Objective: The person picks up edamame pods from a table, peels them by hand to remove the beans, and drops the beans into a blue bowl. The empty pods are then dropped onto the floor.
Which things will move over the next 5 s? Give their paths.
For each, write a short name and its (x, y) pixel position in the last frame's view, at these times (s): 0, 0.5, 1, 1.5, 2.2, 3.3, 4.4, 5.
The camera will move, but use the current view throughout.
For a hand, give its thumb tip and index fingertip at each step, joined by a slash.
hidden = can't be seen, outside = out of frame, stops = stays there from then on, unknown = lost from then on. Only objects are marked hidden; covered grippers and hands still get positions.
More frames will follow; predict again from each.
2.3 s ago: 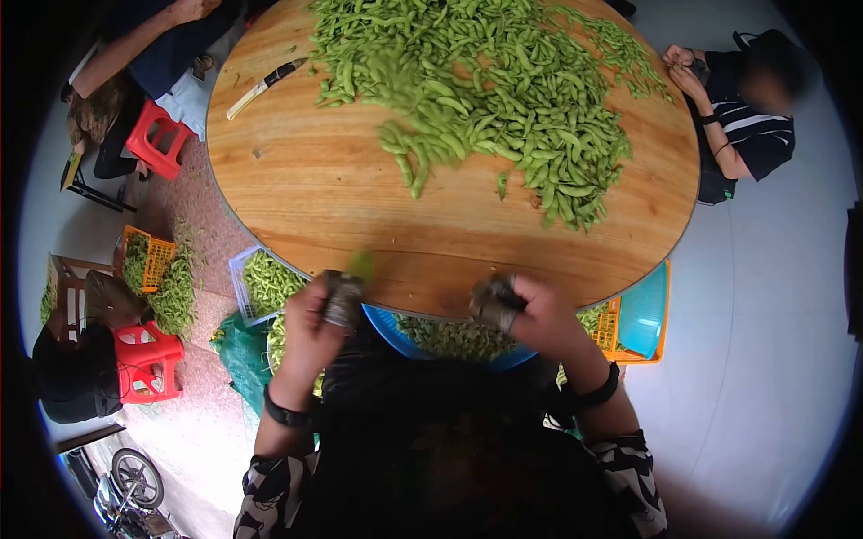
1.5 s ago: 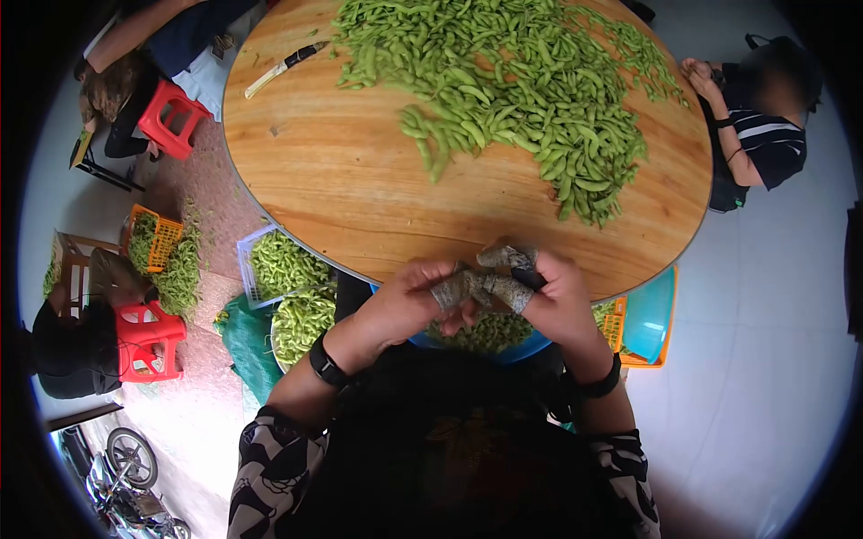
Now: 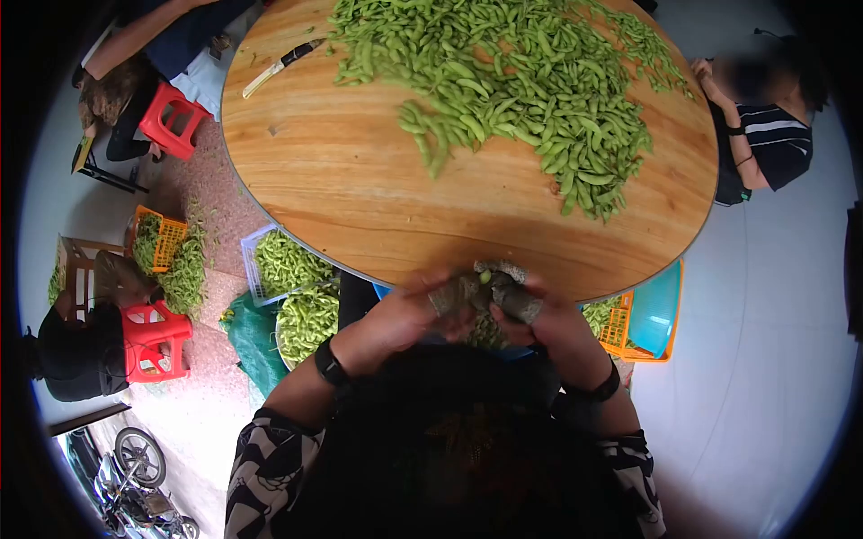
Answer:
small dark paring knife: (502, 280) (499, 290) (503, 268) (522, 272) (504, 290) (488, 136) (506, 241) (498, 259)
green edamame pod: (484, 278) (480, 286) (483, 262) (467, 265) (433, 268) hidden hidden hidden
green edamame pod: hidden hidden hidden hidden hidden hidden (482, 228) (478, 256)
left hand: (467, 283)/(479, 290) (457, 306)/(482, 321) (456, 281)/(462, 263) (460, 264)/(470, 274) (417, 275)/(432, 282) (330, 257)/(324, 237) (477, 258)/(475, 257) (459, 280)/(458, 265)
right hand: (499, 300)/(479, 277) (500, 314)/(473, 284) (500, 301)/(482, 266) (506, 278)/(512, 244) (482, 293)/(484, 281) (492, 155)/(499, 138) (509, 264)/(491, 224) (495, 285)/(478, 257)

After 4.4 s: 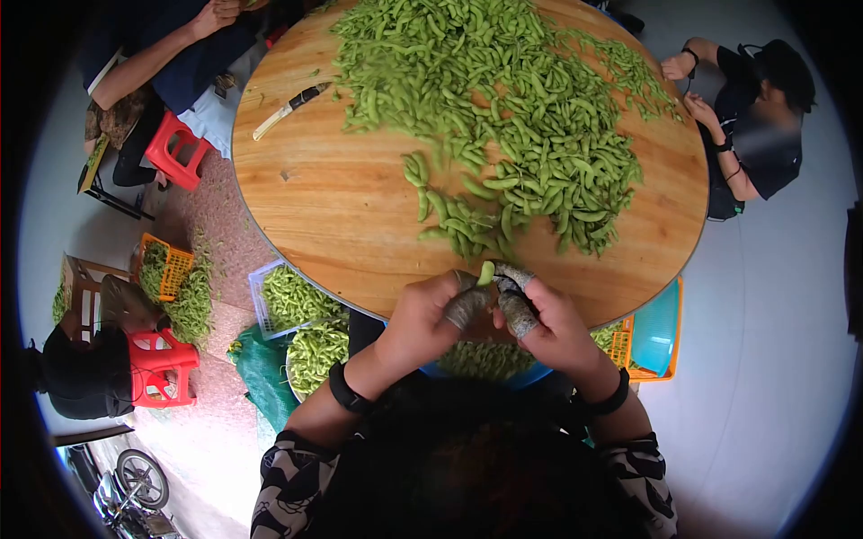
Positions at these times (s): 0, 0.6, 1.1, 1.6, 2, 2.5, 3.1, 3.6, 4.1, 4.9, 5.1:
small dark paring knife: (507, 284) (501, 301) (504, 316) (511, 293) (517, 277) (522, 258) (507, 330) (494, 331) (495, 322) (504, 339) (514, 335)
green edamame pod: (485, 274) (482, 298) (491, 323) (423, 322) (375, 320) (327, 317) hidden hidden hidden hidden hidden
green edamame pod: hidden (523, 247) (523, 247) (523, 247) (523, 247) (523, 247) (470, 316) (497, 337) (498, 332) (508, 347) (506, 362)
left hand: (482, 301)/(480, 299) (466, 319)/(465, 306) (472, 346)/(479, 343) (435, 366)/(439, 358) (483, 370)/(482, 374) (297, 319)/(283, 316) (462, 326)/(471, 316) (465, 340)/(466, 335) (456, 337)/(452, 328) (470, 339)/(472, 346) (474, 355)/(478, 354)
right hand: (510, 305)/(493, 270) (499, 324)/(483, 299) (489, 346)/(501, 304) (498, 377)/(505, 347) (493, 353)/(483, 348) (522, 274)/(531, 253) (494, 345)/(498, 314) (492, 349)/(483, 333) (493, 341)/(476, 322) (505, 355)/(490, 340) (495, 353)/(503, 317)

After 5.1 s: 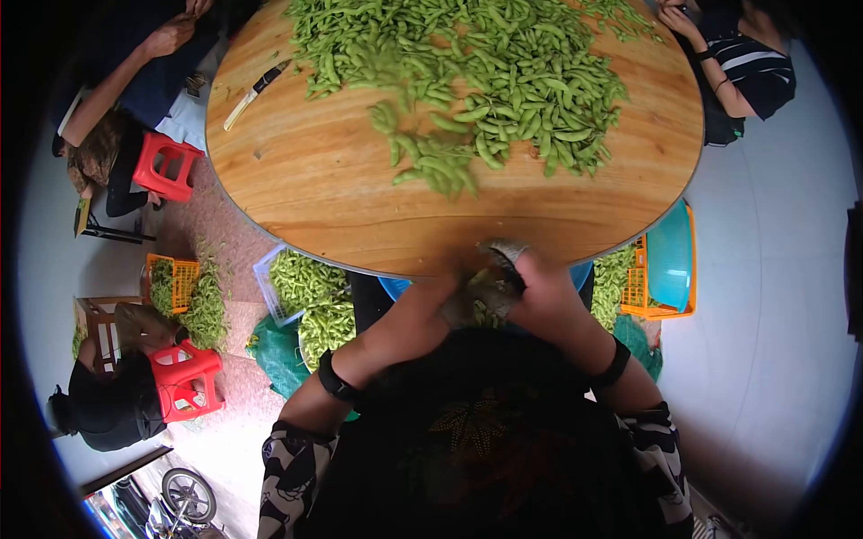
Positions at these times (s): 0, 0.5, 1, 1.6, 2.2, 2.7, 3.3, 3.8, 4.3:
small dark paring knife: (506, 267) (487, 286) (494, 220) (475, 259) (480, 261) (488, 255) (487, 271) (503, 162) (533, 240)
green edamame pod: (475, 280) (358, 281) hidden hidden hidden hidden hidden hidden hidden
green edamame pod: hidden hidden (447, 231) (448, 245) (462, 261) (468, 248) hidden hidden hidden
green edamame pod: (487, 154) (487, 154) (487, 154) (487, 154) (487, 154) (487, 154) (487, 154) (487, 154) (497, 246)
left hand: (464, 294)/(470, 293) (346, 308)/(356, 272) (408, 262)/(418, 245) (447, 270)/(455, 256) (446, 279)/(444, 269) (453, 267)/(449, 261) (445, 295)/(464, 288) (277, 284)/(261, 261) (475, 276)/(488, 261)
right hand: (488, 289)/(490, 248) (480, 305)/(473, 271) (466, 243)/(469, 230) (476, 288)/(459, 262) (481, 277)/(462, 255) (493, 269)/(474, 252) (485, 288)/(491, 266) (500, 175)/(509, 156) (511, 264)/(502, 235)

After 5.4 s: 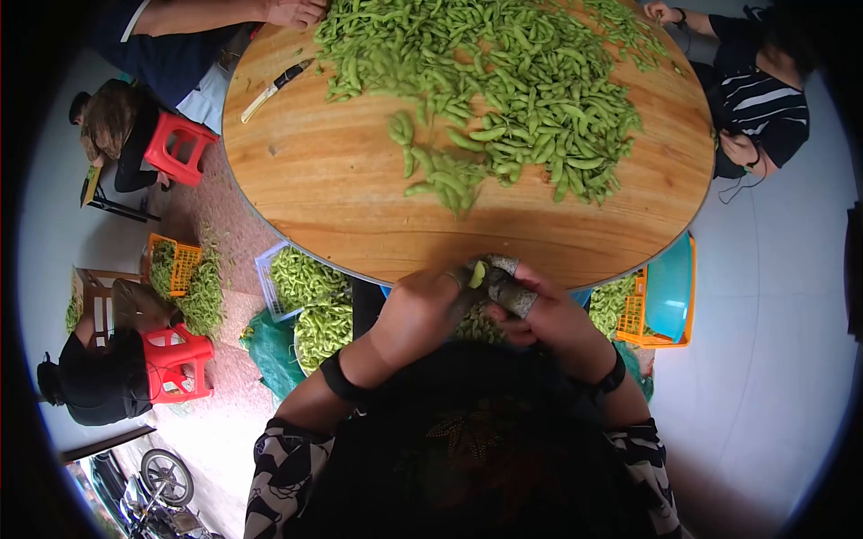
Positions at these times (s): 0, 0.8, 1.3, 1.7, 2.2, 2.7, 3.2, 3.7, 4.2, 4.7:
small dark paring knife: (498, 275) (507, 288) (498, 307) (500, 286) (508, 275) (514, 187) (540, 222) (527, 265) (503, 272) (488, 270)
green edamame pod: (477, 275) (459, 277) (448, 278) hidden hidden hidden hidden hidden hidden hidden
left hand: (472, 296)/(463, 285) (465, 315)/(469, 328) (436, 297)/(450, 282) (451, 308)/(448, 307) (475, 297)/(485, 303) (288, 275)/(292, 279) (445, 262)/(448, 252) (479, 283)/(488, 283) (468, 279)/(473, 286) (441, 272)/(453, 285)
right hand: (499, 287)/(481, 273) (487, 320)/(483, 287) (496, 316)/(499, 290) (476, 300)/(486, 276) (491, 295)/(485, 283) (501, 198)/(513, 185) (528, 236)/(540, 213) (515, 287)/(510, 248) (503, 299)/(487, 259) (492, 285)/(470, 267)

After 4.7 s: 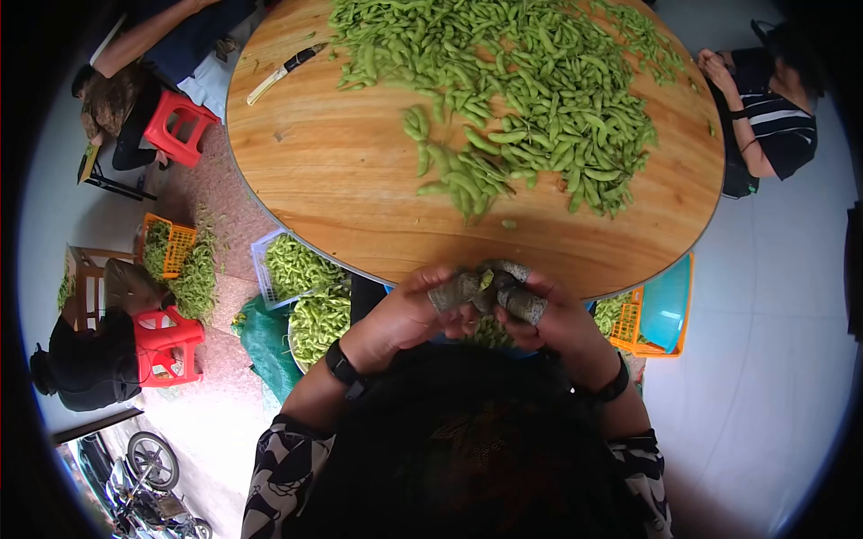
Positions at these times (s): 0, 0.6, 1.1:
small dark paring knife: (504, 280) (543, 296) (523, 307)
green edamame pod: (485, 279) (491, 295) (496, 317)
left hand: (458, 280)/(470, 295) (482, 304)/(481, 303) (490, 329)/(494, 346)
right hand: (507, 296)/(485, 275) (522, 303)/(527, 277) (504, 325)/(499, 302)

